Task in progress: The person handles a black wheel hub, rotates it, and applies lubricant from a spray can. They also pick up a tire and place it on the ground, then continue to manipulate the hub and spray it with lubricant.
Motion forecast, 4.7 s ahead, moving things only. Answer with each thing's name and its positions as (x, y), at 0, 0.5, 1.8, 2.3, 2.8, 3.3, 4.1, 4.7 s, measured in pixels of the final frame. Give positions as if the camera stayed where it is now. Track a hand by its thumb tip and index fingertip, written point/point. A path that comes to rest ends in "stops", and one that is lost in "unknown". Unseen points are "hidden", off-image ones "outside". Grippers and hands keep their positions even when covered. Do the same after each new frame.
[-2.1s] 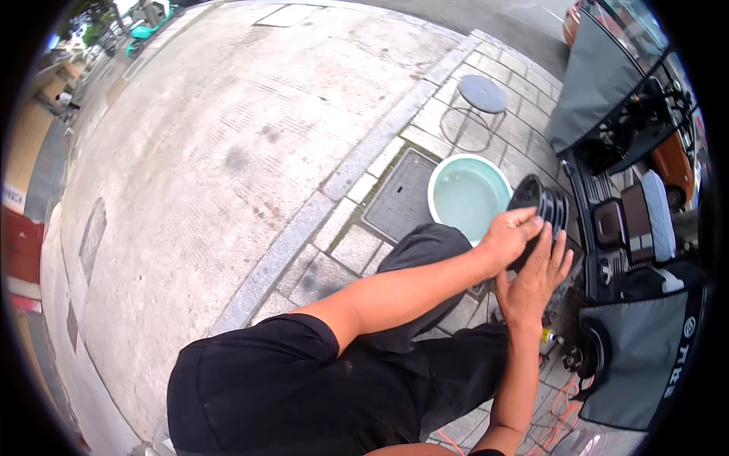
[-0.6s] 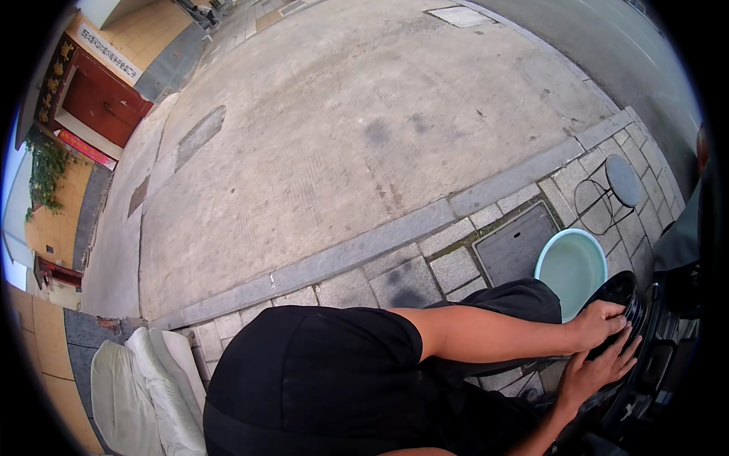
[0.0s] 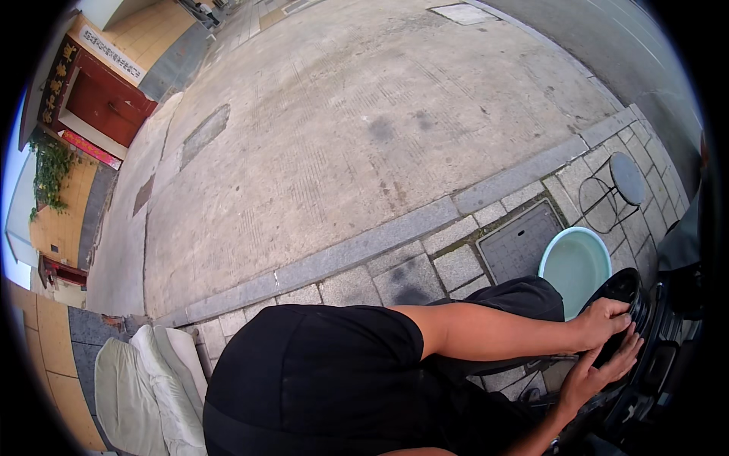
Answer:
black metal wheel hub: (620, 302) (619, 302) (611, 332) (614, 326) (615, 324) (612, 327) (616, 323) (615, 320)
left hand: (627, 319)/(624, 327) (625, 318)/(622, 327) (614, 319)/(614, 306) (619, 317)/(622, 309) stops
right hand: (604, 338)/(636, 327) (599, 335)/(630, 322) (599, 366)/(620, 355) (607, 359)/(630, 348) (600, 342)/(631, 330) (610, 365)/(641, 351) (612, 362)/(639, 347) (608, 354)/(635, 335)

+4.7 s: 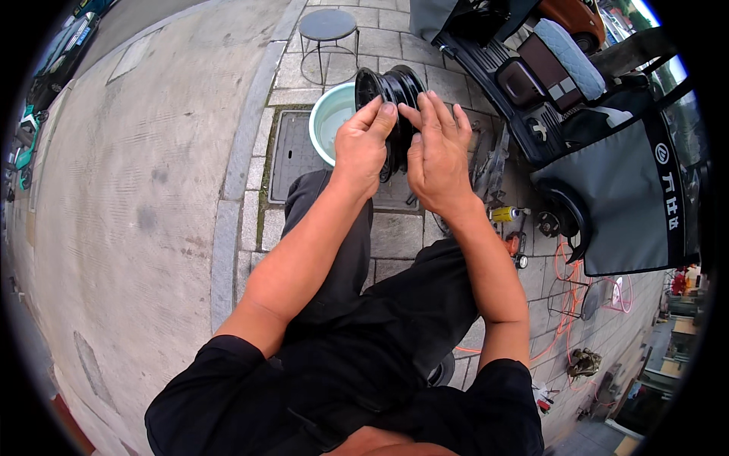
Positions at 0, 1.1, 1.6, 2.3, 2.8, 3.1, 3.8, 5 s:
black metal wheel hub: (391, 114) (387, 112) (396, 120) (391, 116) (408, 131) (419, 130) (422, 118) (422, 132)
left hand: (390, 106)/(393, 96) (394, 103)/(393, 95) (392, 103)/(392, 97) (391, 104)/(389, 97) (401, 112)/(404, 109) (410, 115)/(406, 109) (415, 118)/(411, 106) (402, 116)/(407, 113)
right hand: (422, 138)/(423, 97) (423, 140)/(411, 100) (437, 151)/(444, 102) (433, 144)/(426, 105) (441, 132)/(438, 120) (452, 136)/(448, 122) (456, 135)/(454, 119) (446, 140)/(449, 124)

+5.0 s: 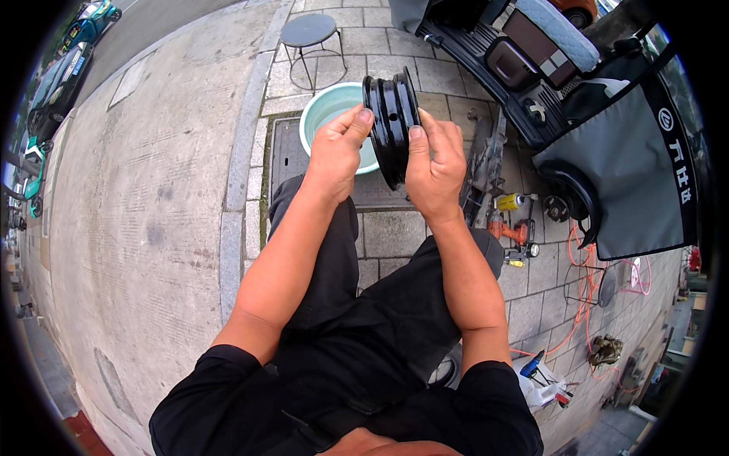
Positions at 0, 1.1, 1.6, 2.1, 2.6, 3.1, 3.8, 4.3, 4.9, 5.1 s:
black metal wheel hub: (392, 125) (391, 126) (388, 122) (407, 166) (401, 148) (399, 139) (403, 140) (408, 140) (421, 187) (489, 211)
left hand: (369, 112)/(378, 108) (371, 113)/(378, 105) (375, 109)/(380, 106) (395, 196)/(385, 110) (402, 175)/(388, 121) (403, 164)/(380, 112) (407, 165)/(385, 113) (415, 172)/(387, 112) (398, 206)/(417, 144) (441, 180)/(440, 122)
right hand: (416, 131)/(418, 113) (417, 129)/(418, 112) (425, 121)/(422, 108) (442, 150)/(430, 141) (472, 142)/(464, 112) (452, 165)/(436, 129) (448, 164)/(434, 130) (459, 162)/(471, 110) (436, 225)/(451, 175) (495, 234)/(515, 199)

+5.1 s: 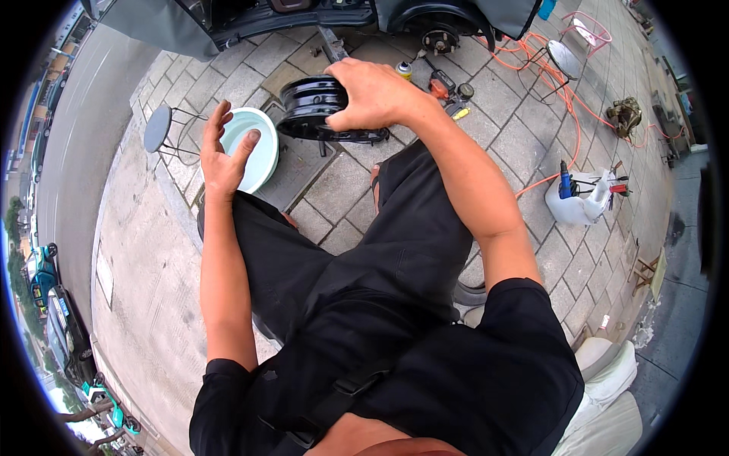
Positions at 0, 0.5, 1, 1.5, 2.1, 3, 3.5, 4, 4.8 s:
black metal wheel hub: (318, 109) (480, 106) (442, 76) (391, 48) (369, 36) (379, 57) (371, 61) (366, 57) (374, 60)
left hand: (260, 134)/(226, 103) (243, 88)/(259, 90) (389, 127)/(408, 115) (388, 124)/(399, 108) (402, 138)/(410, 119) (387, 162)/(393, 158) (390, 160)/(397, 153) (394, 159)/(400, 150) (358, 84)/(369, 68)
right hand: (338, 119)/(335, 77) (488, 99)/(504, 81) (452, 68)/(474, 54) (392, 49)/(419, 43) (369, 33)/(394, 16) (376, 58)/(400, 48) (374, 65)/(392, 49) (373, 66)/(384, 52) (518, 190)/(519, 189)

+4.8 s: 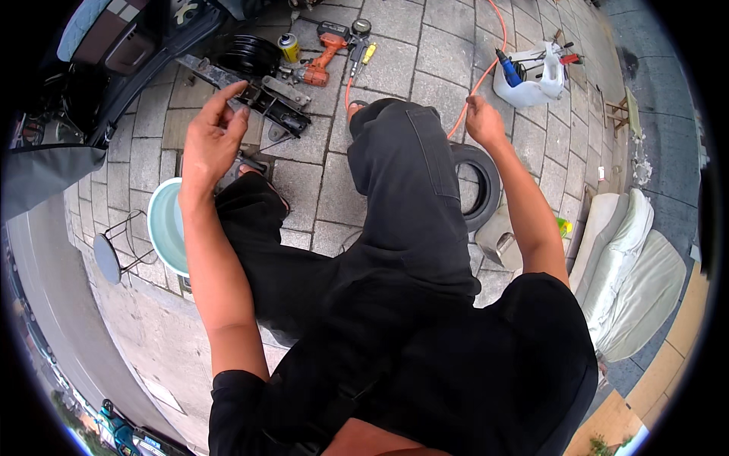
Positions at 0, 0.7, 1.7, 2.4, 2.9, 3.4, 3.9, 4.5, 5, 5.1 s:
left hand: (243, 111)/(243, 85) (214, 193)/(219, 189) (308, 155)/(297, 155) (423, 195)/(419, 188) (527, 60)/(504, 69) (510, 20)/(499, 27) (551, 40)/(537, 40) outside (516, 28)/(507, 32) (534, 53)/(523, 56)
right hand: (470, 107)/(470, 104) (444, 158)/(437, 158) (413, 152)/(427, 122) (487, 181)/(483, 193) (548, 129)/(535, 152) (562, 117)/(546, 140) (571, 142)/(550, 152) (579, 146)/(554, 153) (460, 167)/(411, 173) (444, 184)/(401, 190)

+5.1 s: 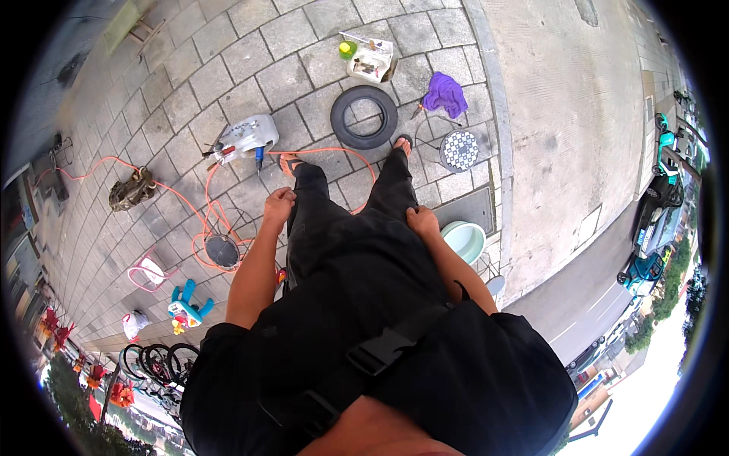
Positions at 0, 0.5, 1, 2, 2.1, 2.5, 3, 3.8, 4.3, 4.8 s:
small metal pliers: (417, 111) (417, 111) (417, 111) (417, 111) (416, 112) (427, 122) (396, 109) (346, 49) (347, 51) (348, 58)
left hand: (291, 193)/(292, 190) (378, 206)/(371, 199) (395, 200)/(390, 205) (403, 108)/(395, 103) (395, 101)/(386, 93) (377, 95)/(364, 91) (350, 113)/(340, 111) (340, 141)/(331, 140) (336, 139)/(327, 139) (336, 145)/(329, 144)
right hand: (410, 207)/(416, 210) (444, 198)/(447, 202) (469, 165)/(477, 159) (429, 107)/(429, 105) (424, 110)/(421, 108) (433, 117)/(429, 115) (402, 112)/(400, 106) (348, 48)/(340, 43) (348, 49)/(341, 44) (341, 54)/(343, 46)

